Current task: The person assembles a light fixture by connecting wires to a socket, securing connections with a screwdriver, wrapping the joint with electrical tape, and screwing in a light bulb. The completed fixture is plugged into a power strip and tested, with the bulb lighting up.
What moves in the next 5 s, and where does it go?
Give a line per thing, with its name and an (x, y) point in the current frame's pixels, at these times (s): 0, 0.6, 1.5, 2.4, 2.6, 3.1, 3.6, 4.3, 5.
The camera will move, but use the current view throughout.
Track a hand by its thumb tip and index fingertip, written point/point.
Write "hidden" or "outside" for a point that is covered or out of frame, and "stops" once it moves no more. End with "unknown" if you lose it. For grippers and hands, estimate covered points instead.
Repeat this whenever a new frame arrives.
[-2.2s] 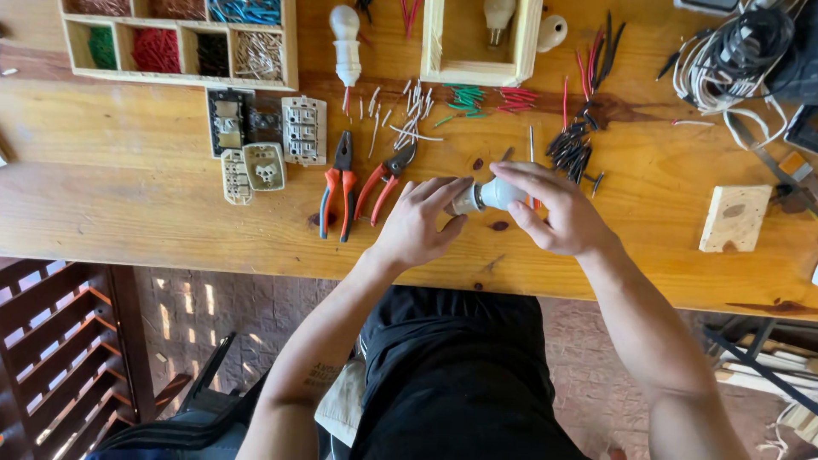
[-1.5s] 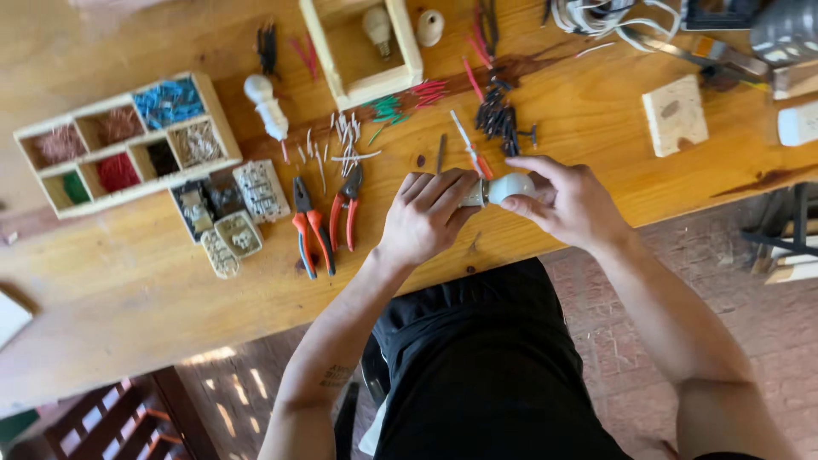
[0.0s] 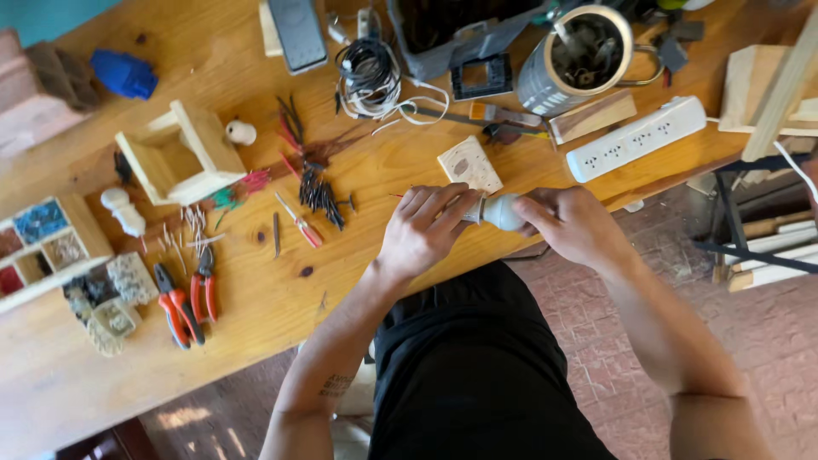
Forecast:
white LED light bulb: (506, 212) (537, 208) (577, 193) (586, 182) (595, 184) (592, 187) (592, 187) (614, 191) (630, 177)
white lamp socket with short wires: (472, 210) (499, 210) (534, 191) (540, 182) (546, 182) (551, 183) (548, 186) (564, 186) (578, 176)
left hand: (472, 212)/(474, 194) (506, 219)/(504, 194) (547, 202)/(541, 186) (544, 191)/(548, 174) (548, 190)/(552, 174) (560, 183)/(558, 172) (559, 184)/(558, 173) (574, 183)/(575, 173) (595, 177)/(587, 166)
right hand: (515, 203)/(515, 214) (539, 220)/(545, 188) (577, 213)/(571, 171) (588, 195)/(580, 158) (589, 200)/(585, 156) (601, 155)/(580, 157) (596, 198)/(592, 168) (608, 194)/(617, 165) (625, 185)/(628, 156)

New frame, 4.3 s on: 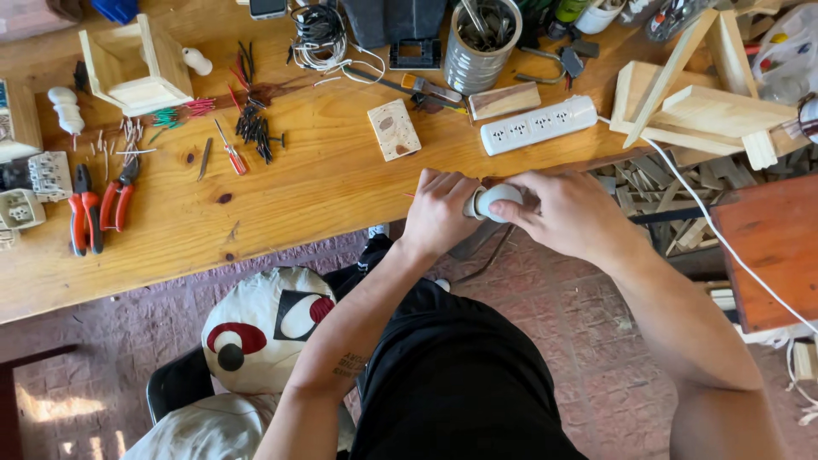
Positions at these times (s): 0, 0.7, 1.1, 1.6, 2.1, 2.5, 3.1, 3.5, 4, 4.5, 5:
white LED light bulb: (500, 202) (515, 189) (513, 183) (511, 174) (508, 184) (512, 187) (491, 195) (506, 204) (524, 208) (535, 200) (545, 162)
white lamp socket with short wires: (470, 204) (482, 195) (479, 191) (478, 183) (473, 192) (479, 194) (469, 206) (477, 213) (486, 212) (497, 208) (505, 177)
left hand: (481, 202)/(478, 191) (499, 195)/(489, 185) (491, 193)/(484, 184) (488, 192)/(482, 177) (492, 204)/(482, 192) (493, 197)/(483, 190) (475, 222)/(476, 197) (482, 234)/(475, 195) (493, 233)/(486, 191) (490, 225)/(483, 191) (452, 204)/(453, 184)
right hand: (490, 202)/(504, 179) (506, 194)/(516, 171) (505, 178)/(518, 174) (509, 160)/(518, 164) (504, 190)/(507, 167) (503, 184)/(526, 191) (470, 227)/(481, 184) (470, 223)/(474, 197) (480, 219)/(486, 195) (486, 211)/(497, 193) (506, 181)/(513, 157)

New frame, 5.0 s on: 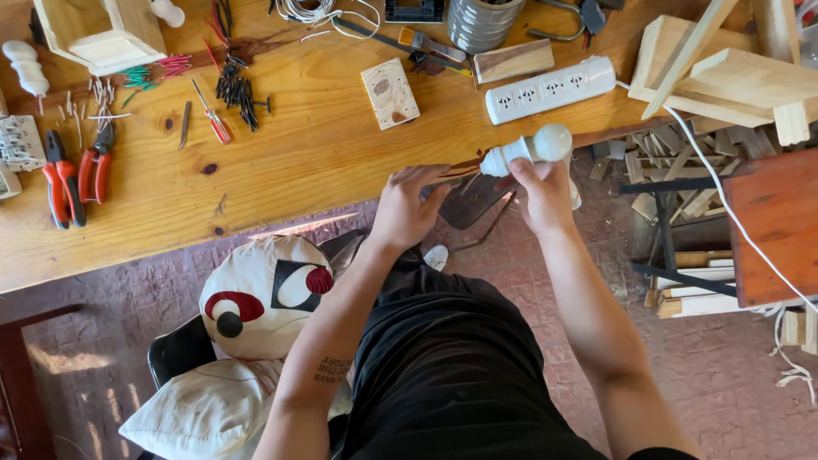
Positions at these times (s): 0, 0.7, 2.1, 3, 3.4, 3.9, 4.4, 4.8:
white LED light bulb: (551, 143) (563, 86) (551, 37) (542, 46) (540, 53) (533, 59) stops
white lamp socket with short wires: (506, 158) (530, 111) (527, 66) (523, 72) (524, 72) (521, 77) stops
left hand: (447, 188)/(449, 166) (489, 137)/(488, 139) (507, 96)/(508, 95) (504, 96)/(504, 96) (488, 105)/(487, 109) (442, 273)/(442, 275) (437, 289)/(442, 289) (446, 284)/(445, 285)
right hand: (507, 164)/(517, 136) (513, 119)/(522, 100) (525, 77)/(522, 54) (523, 85)/(516, 63) (522, 87)/(516, 76) (518, 91)/(513, 77) (513, 92)/(519, 76) (508, 95)/(510, 79)

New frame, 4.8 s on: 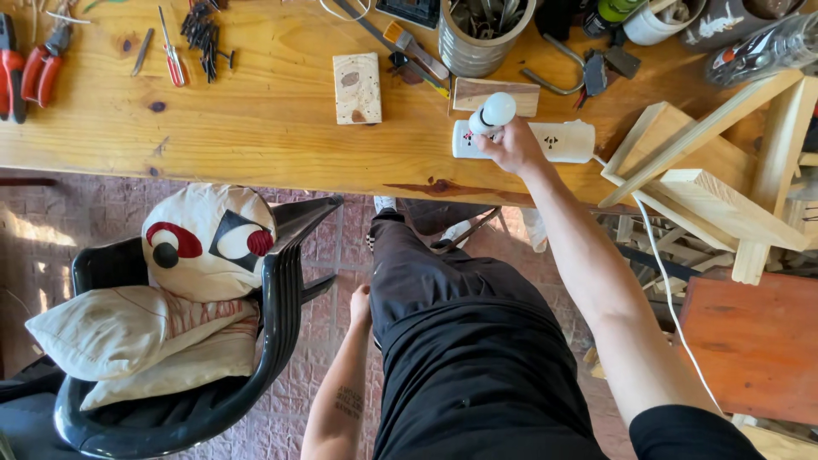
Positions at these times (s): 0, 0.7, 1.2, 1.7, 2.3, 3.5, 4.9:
white LED light bulb: (498, 109) (488, 105) (484, 104) (481, 104) (479, 109) (479, 105) (476, 113)
left hand: (376, 288)/(377, 288) (382, 265)/(382, 264) (380, 265)/(380, 263) (376, 265)/(361, 254) (373, 281)/(371, 279) (391, 325)/(397, 313) (381, 397)/(375, 345)
right hand: (466, 136)/(477, 119) (471, 139)/(486, 137) (468, 136)/(485, 140) (465, 137)/(487, 139) (464, 138)/(485, 142) (458, 136)/(480, 146) (462, 140)/(471, 130)

